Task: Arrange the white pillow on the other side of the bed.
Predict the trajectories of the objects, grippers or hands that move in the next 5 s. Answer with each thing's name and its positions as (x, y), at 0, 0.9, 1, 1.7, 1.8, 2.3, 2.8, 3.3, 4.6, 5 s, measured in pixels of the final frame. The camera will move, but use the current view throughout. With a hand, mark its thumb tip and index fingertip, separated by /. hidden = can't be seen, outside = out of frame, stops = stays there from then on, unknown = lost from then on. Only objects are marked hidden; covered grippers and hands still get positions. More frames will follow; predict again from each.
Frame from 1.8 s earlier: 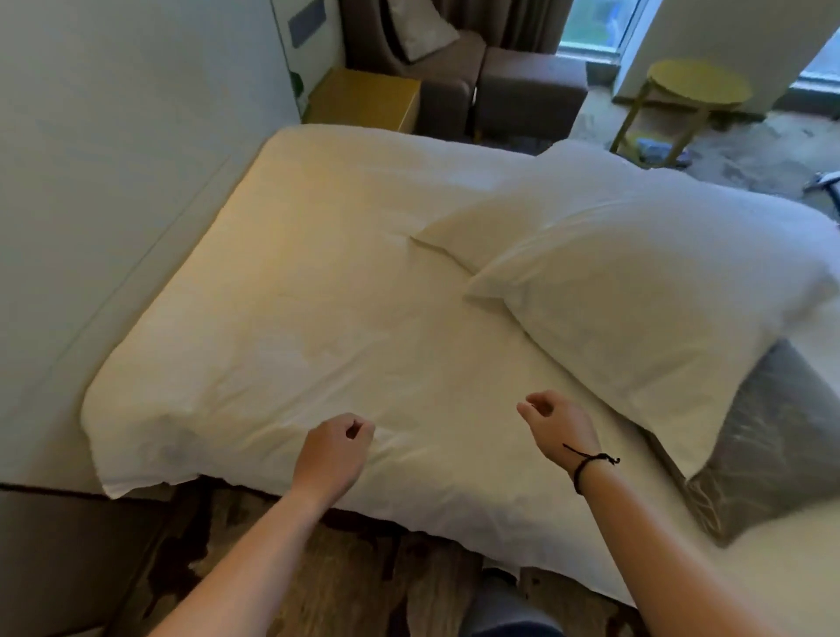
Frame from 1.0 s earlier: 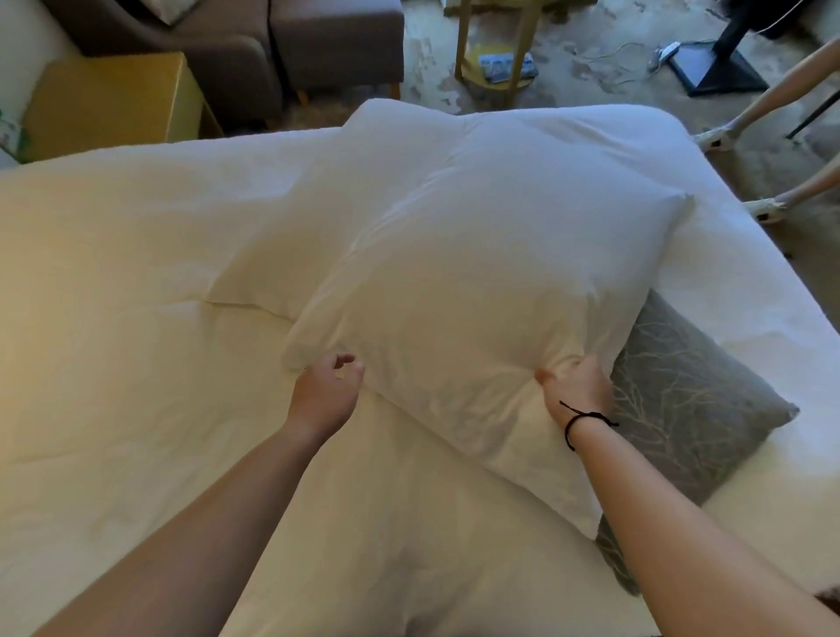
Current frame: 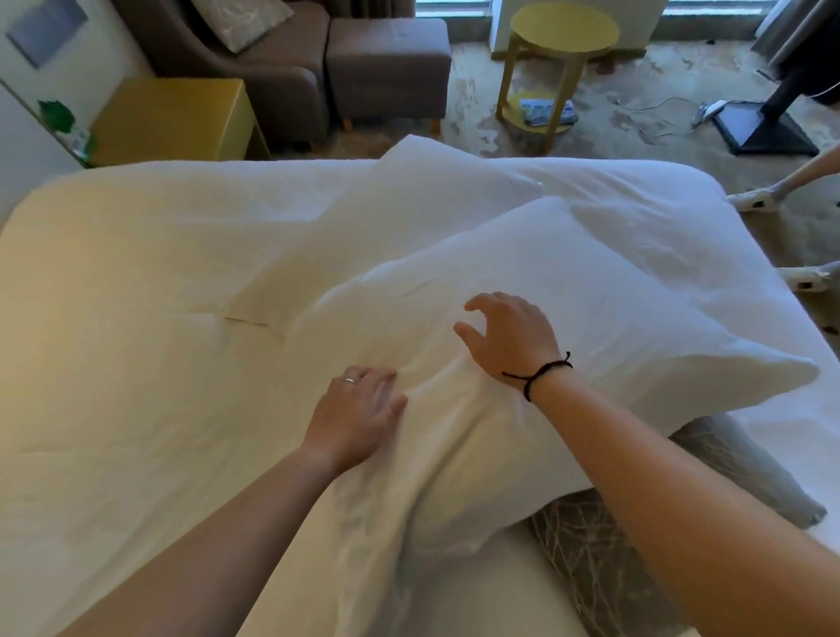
large white pillow: (525, 368) (547, 399) (548, 408) (525, 434) (507, 428) (203, 504) (119, 549) (145, 515) (18, 300) (20, 325)
left hand: (400, 395)/(392, 371) (426, 467)/(400, 487) (432, 492)/(403, 507) (290, 508)/(253, 542) (253, 513)/(215, 543) outside outside outside outside outside
right hand: (458, 321)/(468, 306) (419, 323)/(424, 295) (413, 359)/(431, 337) (425, 453)/(443, 417) (397, 435)/(425, 428) outside outside outside outside outside

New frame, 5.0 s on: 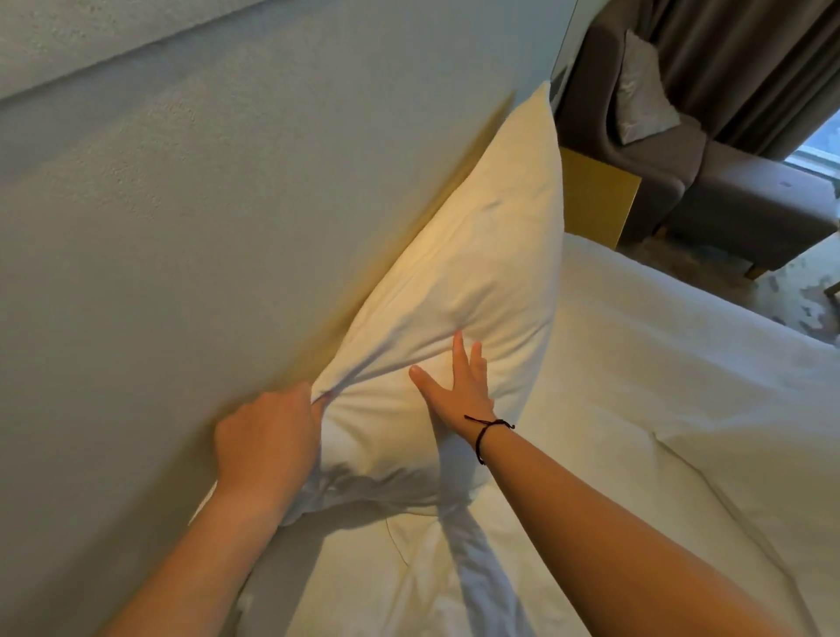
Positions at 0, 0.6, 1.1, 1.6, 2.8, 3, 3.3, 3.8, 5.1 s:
large white pillow: (440, 328) (411, 322) stops
smaller white pillow: (781, 493) (781, 493) outside outside (723, 571) (756, 586) (761, 613) outside (577, 394)
left hand: (324, 394)/(299, 412) (629, 509)/(627, 476) (723, 580)/(728, 564) (714, 576)/(711, 569) (661, 470)/(623, 449) (679, 492)/(635, 479) (745, 607)/(691, 572) (722, 631)/(678, 627) (542, 490)/(522, 506)
right hand: (411, 367)/(455, 330) (689, 582)/(691, 558) (839, 612)/outside outside (710, 558)/(718, 528) (730, 560)/(730, 535) (780, 516)/(750, 490) outside (568, 460)/(608, 432)

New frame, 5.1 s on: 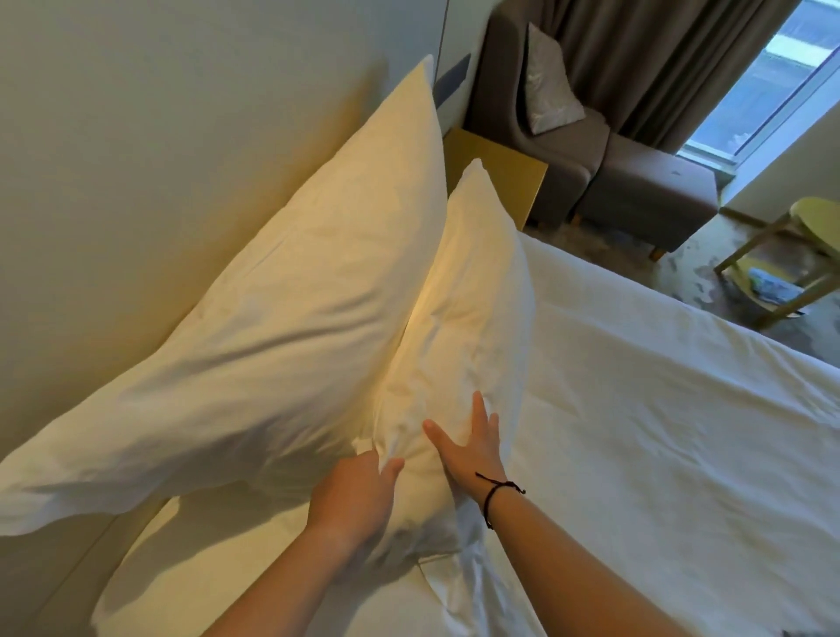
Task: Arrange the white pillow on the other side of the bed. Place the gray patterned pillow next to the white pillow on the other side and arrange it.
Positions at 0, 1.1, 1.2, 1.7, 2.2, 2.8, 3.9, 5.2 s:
large white pillow: (289, 335) (289, 335) (289, 335) (289, 335) (289, 335) (289, 335) (289, 335) (312, 286)
smaller white pillow: (459, 361) (394, 355) stops
gray branch-patterned pillow: outside outside outside outside outside (815, 583) (540, 380) (526, 363)
left hand: (397, 453)/(383, 473) (620, 633)/(619, 633) outside outside outside outside/(838, 633) (527, 428)/(458, 377) (83, 474)/(49, 434)
right hand: (424, 420)/(478, 392) outside outside outside outside (834, 512)/(831, 531) (498, 422)/(533, 379) (355, 445)/(310, 391)

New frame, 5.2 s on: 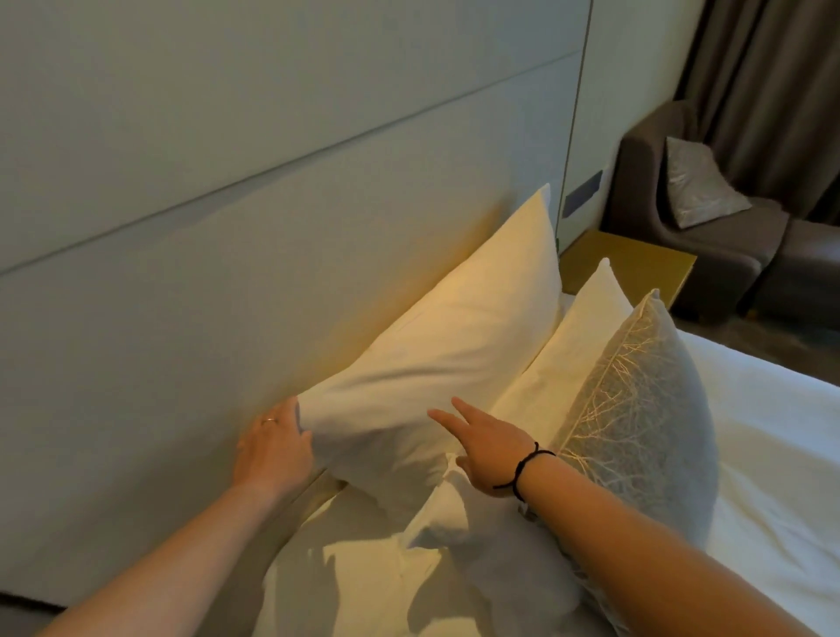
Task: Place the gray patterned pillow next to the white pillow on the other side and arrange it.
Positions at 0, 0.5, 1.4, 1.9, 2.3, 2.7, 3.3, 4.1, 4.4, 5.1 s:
large white pillow: (446, 355) (428, 349) (422, 359) (446, 364) (445, 372) (444, 366) (425, 365) (413, 352) (413, 368) (452, 341)
left hand: (304, 430)/(294, 406) (311, 410)/(296, 424) (314, 357)/(294, 377) (398, 337)/(385, 335) (375, 333)/(368, 348) (383, 334)/(360, 348) (360, 314)/(348, 332) (257, 374)/(270, 374) (309, 352)/(322, 352) (469, 243)/(475, 240)
right hand: (457, 455)/(430, 406) (398, 378)/(372, 343) (393, 315)/(393, 317) (459, 285)/(449, 282) (485, 276)/(478, 275) (484, 264)/(489, 269) (447, 271)/(473, 244) (369, 353)/(398, 323) (421, 356)/(452, 332) (479, 307)/(513, 305)

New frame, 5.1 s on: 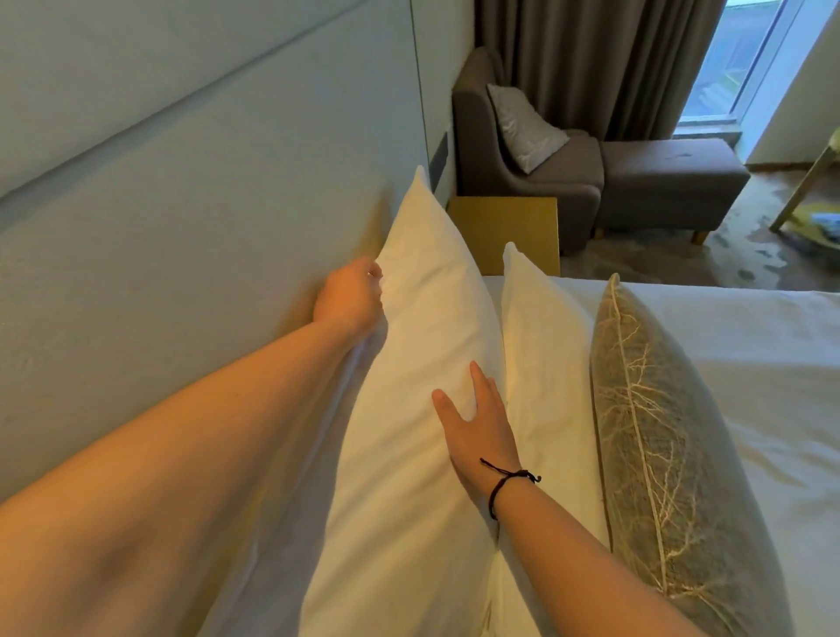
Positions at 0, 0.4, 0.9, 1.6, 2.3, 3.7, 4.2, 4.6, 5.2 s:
large white pillow: (394, 420) (387, 416) (379, 460) (371, 455) (355, 482) stops
smaller white pillow: (551, 407) (551, 407) (551, 407) (551, 407) (542, 492) (547, 520) (542, 546) (535, 585) (562, 543)
left hand: (373, 284)/(377, 276) (361, 280)/(365, 278) (274, 609)/(284, 547) outside (569, 605)/(512, 582) outside outside outside outside/(511, 578)
right hand: (438, 387)/(474, 357) (422, 418)/(461, 380) (394, 500)/(439, 441) outside/(441, 530) (681, 597)/(726, 485) (542, 407)/(541, 413) (525, 424)/(532, 432) (486, 523)/(509, 514) (514, 559)/(499, 507)

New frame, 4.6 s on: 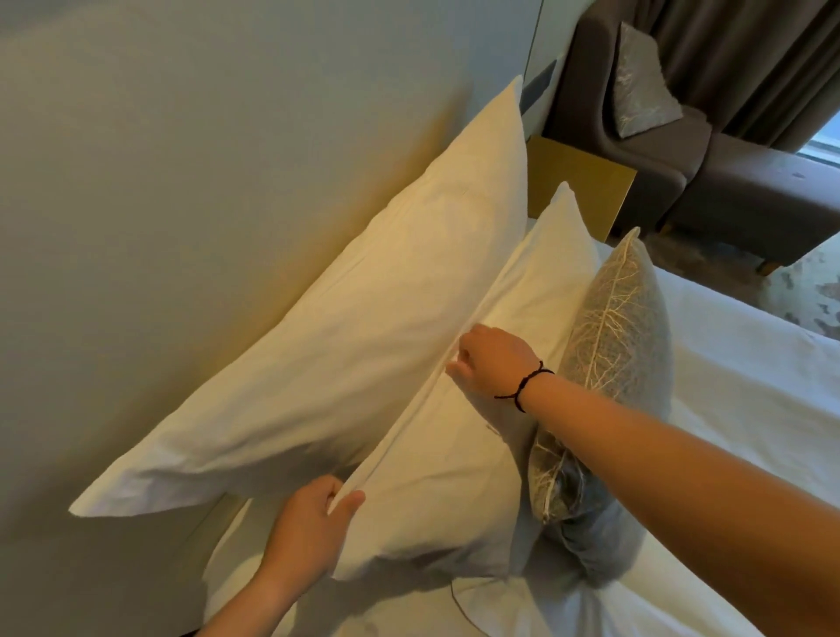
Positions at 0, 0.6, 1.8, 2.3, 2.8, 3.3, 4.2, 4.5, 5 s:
smaller white pillow: (466, 420) (499, 404) (542, 308) (561, 319) (561, 319) (561, 319) (456, 402) (448, 428) (450, 426)
gray branch-patterned pillow: (604, 401) (604, 401) (604, 401) (600, 414) (559, 367) (584, 373) (582, 385) stops
left hand: (357, 489)/(338, 517) (487, 444)/(451, 403) (524, 344)/(518, 340) (613, 384)/(572, 404) (562, 330)/(521, 352) (583, 468)/(522, 423) (399, 516)/(372, 467) (324, 500)/(298, 522) (199, 449)/(181, 408)
right hand: (448, 361)/(467, 364) (458, 393)/(462, 370) (678, 289)/(690, 273) (659, 428)/(664, 429) (599, 379)/(589, 389) (618, 396)/(630, 400) (508, 398)/(598, 376) stops

